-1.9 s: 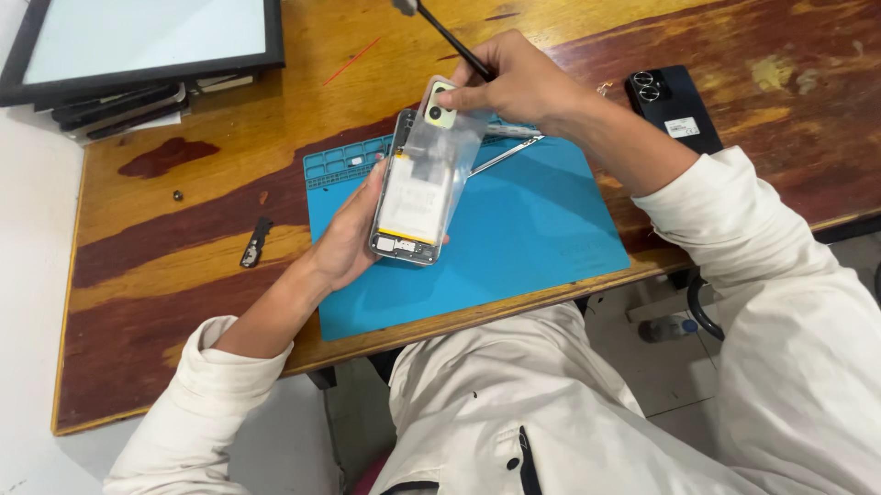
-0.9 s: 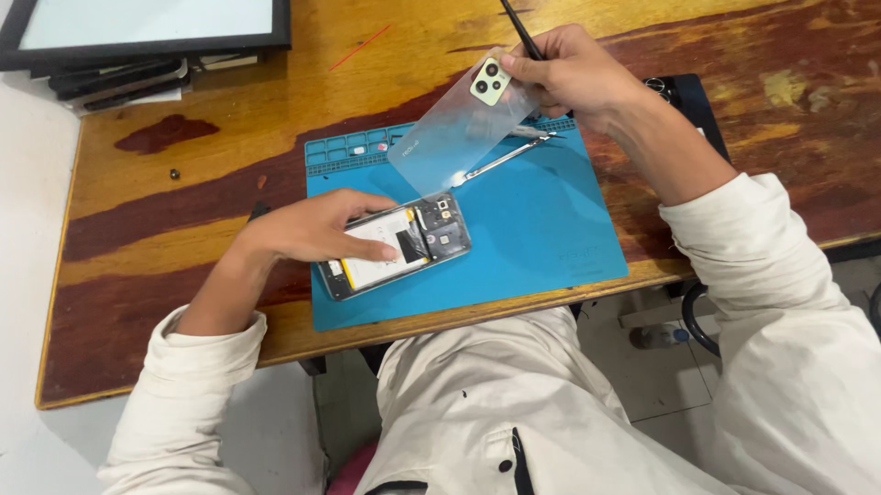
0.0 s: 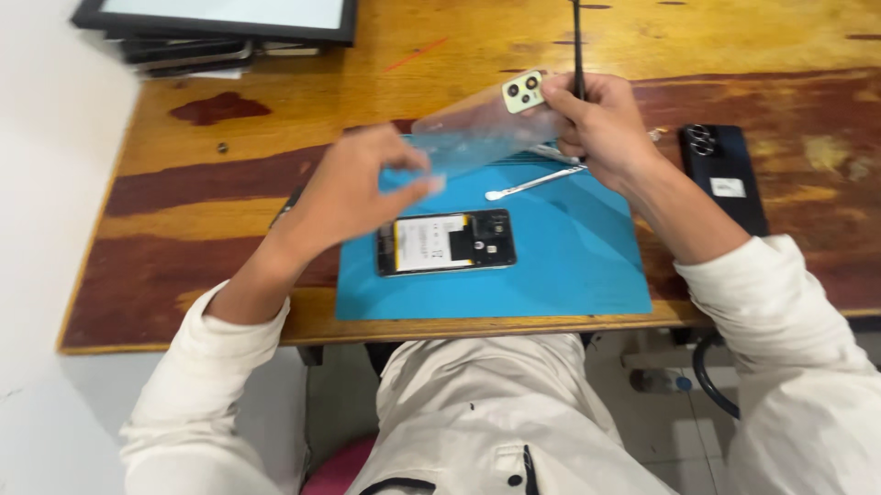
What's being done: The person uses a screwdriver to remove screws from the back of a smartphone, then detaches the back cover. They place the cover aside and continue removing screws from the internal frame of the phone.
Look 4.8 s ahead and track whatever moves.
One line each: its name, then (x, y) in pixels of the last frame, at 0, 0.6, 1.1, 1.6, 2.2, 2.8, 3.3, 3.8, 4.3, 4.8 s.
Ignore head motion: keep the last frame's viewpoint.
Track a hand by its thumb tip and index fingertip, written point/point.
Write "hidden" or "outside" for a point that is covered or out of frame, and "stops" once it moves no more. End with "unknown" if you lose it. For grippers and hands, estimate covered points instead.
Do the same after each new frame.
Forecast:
opened smartphone with exposed battery: (446, 242) (446, 242) (446, 242) (446, 242) (446, 242) (448, 242) (445, 241) (405, 143) (404, 158) (393, 154)
translucent phone back cover: (485, 127) (458, 158) (473, 175) (580, 154) (651, 180) stops
black toothbrush: (578, 62) (539, 79) (548, 72) (615, 52) (693, 97) (727, 92) (470, 177) (505, 173) stops
silver precision screwdriver: (553, 153) (553, 153) (553, 153) (553, 153) (553, 153) (553, 153) (548, 151) (543, 149) (568, 118) (491, 199)
left hand: (440, 190)/(426, 167) (470, 142)/(472, 140) (478, 155)/(483, 156) (495, 180)/(501, 148) (449, 208)/(450, 186) (439, 284)/(453, 211) (442, 287)/(447, 214) (422, 159)/(442, 134) (413, 154)/(445, 122) (408, 156)/(428, 121)
right hand: (546, 87)/(538, 102) (514, 120)/(509, 123) (518, 109)/(508, 126) (580, 85)/(578, 102) (652, 121)/(698, 145) (682, 98)/(740, 113) (492, 189)/(494, 172) (541, 149)/(549, 130) (555, 127)/(571, 113) (504, 206)/(479, 194)

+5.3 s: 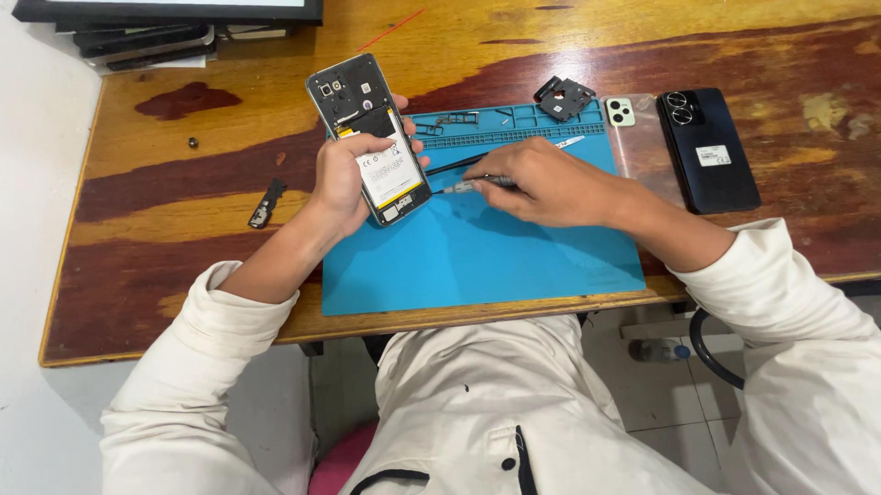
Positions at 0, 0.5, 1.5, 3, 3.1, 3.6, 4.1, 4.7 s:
left hand: (386, 140)/(403, 102) (385, 138)/(403, 100) (390, 142)/(403, 101) (369, 129)/(403, 99) (356, 122)/(405, 97) (313, 111)/(408, 98) (313, 111)/(409, 98) (306, 109)/(403, 97)
right hand: (477, 190)/(468, 180) (471, 208)/(485, 178) (469, 204)/(488, 187) (467, 224)/(471, 188) (459, 222)/(472, 183) (470, 227)/(475, 182) (491, 216)/(484, 186) (477, 199)/(484, 183)

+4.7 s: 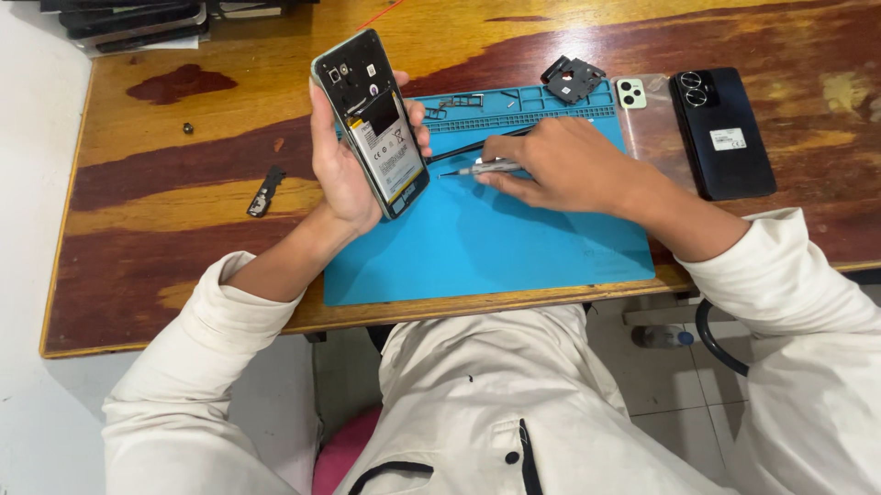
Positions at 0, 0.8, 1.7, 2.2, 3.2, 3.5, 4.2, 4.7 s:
silver precision screwdriver: (487, 166) (484, 183) (452, 198) (450, 203) (450, 207) (451, 207) (456, 203) (432, 191)
right hand: (483, 185)/(490, 169) (494, 201)/(455, 176) (455, 214)/(439, 191) (448, 214)/(441, 197) (442, 219)/(451, 188) (437, 225)/(445, 186) (458, 221)/(446, 174) (434, 213)/(428, 199)

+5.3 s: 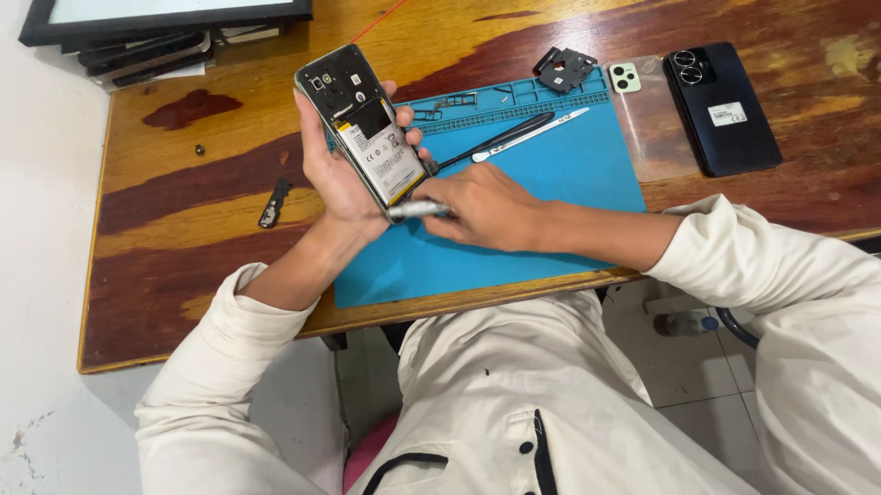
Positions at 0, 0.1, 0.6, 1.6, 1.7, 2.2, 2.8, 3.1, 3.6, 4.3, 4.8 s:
opened smartphone with exposed battery: (362, 132) (369, 131) (350, 126) (346, 122) (346, 122) (349, 123) (349, 126) (350, 125) (313, 112) (312, 104) (372, 148)
black toothbrush: (491, 142) (491, 142) (469, 154) (448, 106) stops
silver precision screwdriver: (413, 210) (412, 218) (456, 159) (422, 202) (423, 203) (426, 210) (429, 203) (429, 206) (414, 234) (446, 150) (462, 130)
left hand: (290, 98)/(391, 89) (296, 98)/(400, 90) (278, 89)/(376, 82) (275, 96)/(374, 77) (277, 98)/(374, 77) (282, 100)/(376, 76) (280, 102)/(375, 77) (280, 102)/(375, 77) (216, 90)/(325, 75) (217, 52)/(341, 51) (343, 80)/(410, 82)
right hand: (430, 223)/(416, 204) (430, 231)/(420, 208) (475, 170)/(461, 154) (427, 214)/(424, 201) (426, 216)/(423, 202) (419, 220)/(434, 210) (427, 231)/(422, 168) (438, 224)/(425, 174) (416, 255)/(397, 220) (443, 184)/(454, 145) (460, 139)/(468, 122)

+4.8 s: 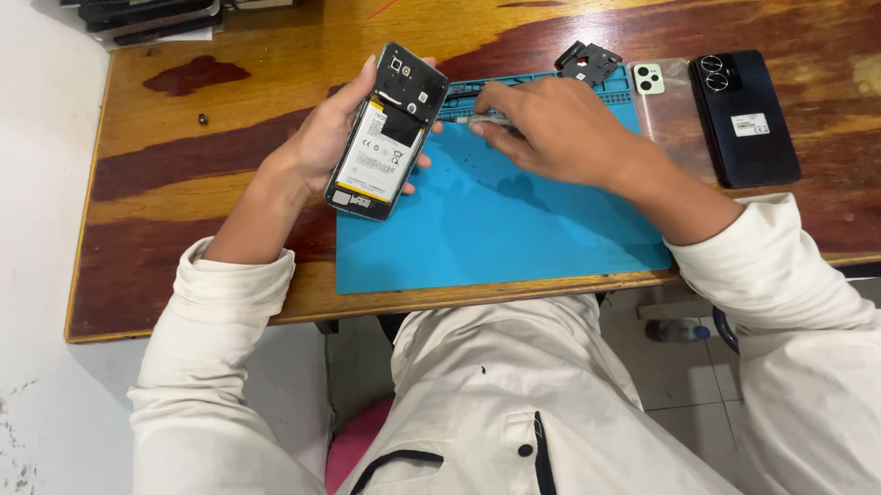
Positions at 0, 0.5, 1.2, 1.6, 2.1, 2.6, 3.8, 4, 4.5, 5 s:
opened smartphone with exposed battery: (387, 132) (387, 132) (395, 165) (394, 164) (396, 164) (408, 171) (388, 153) (388, 153) (391, 155) (397, 161)
silver precision screwdriver: (482, 120) (477, 122) (475, 153) (476, 152) (470, 121) (450, 150) (473, 139) (473, 139) (471, 146) (484, 144)
left hand: (363, 57)/(431, 65) (366, 60)/(431, 71) (399, 93)/(436, 141) (396, 92)/(435, 145) (400, 91)/(442, 123) (409, 97)/(456, 112) (391, 77)/(434, 95) (391, 79)/(434, 95) (397, 83)/(432, 110) (407, 94)/(429, 93)
right hand: (480, 130)/(488, 112) (470, 134)/(481, 118) (461, 180)/(476, 129) (480, 172)/(474, 120) (475, 153)/(475, 140) (466, 168)/(456, 156) (463, 147)/(475, 142) (461, 148)/(475, 144) (456, 154)/(472, 137) (476, 159)/(480, 138)

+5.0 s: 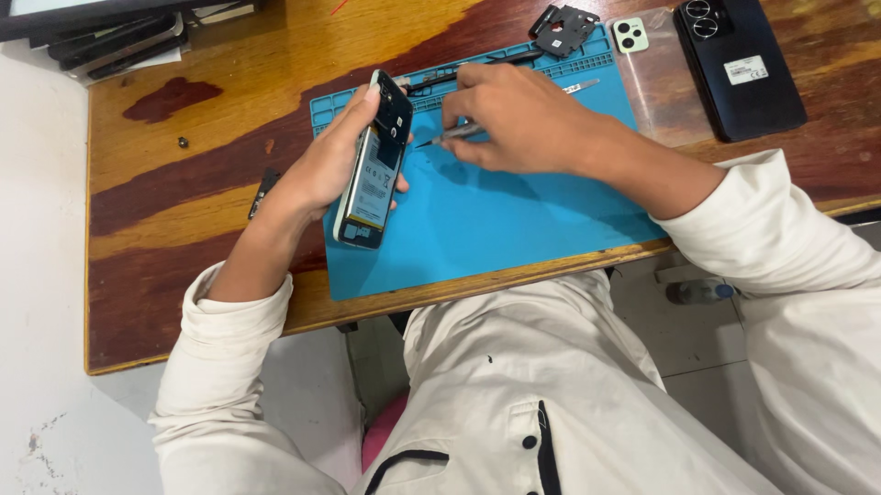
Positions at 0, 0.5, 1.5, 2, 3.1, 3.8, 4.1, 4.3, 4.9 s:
silver precision screwdriver: (458, 132) (452, 124) (445, 131) (445, 131) (429, 105) (428, 115) (428, 117) (425, 119) (436, 119)
left hand: (370, 91)/(397, 86) (365, 88)/(402, 98) (357, 82)/(407, 119) (357, 82)/(407, 120) (357, 81)/(409, 104) (360, 84)/(409, 127) (361, 83)/(409, 129) (359, 83)/(411, 108) (369, 85)/(403, 100)
right hand: (452, 148)/(454, 125) (430, 138)/(439, 124) (436, 148)/(431, 93) (452, 151)/(429, 98) (435, 120)/(426, 101) (422, 126)/(414, 107) (425, 135)/(412, 108) (425, 141)/(411, 111) (426, 152)/(436, 81)

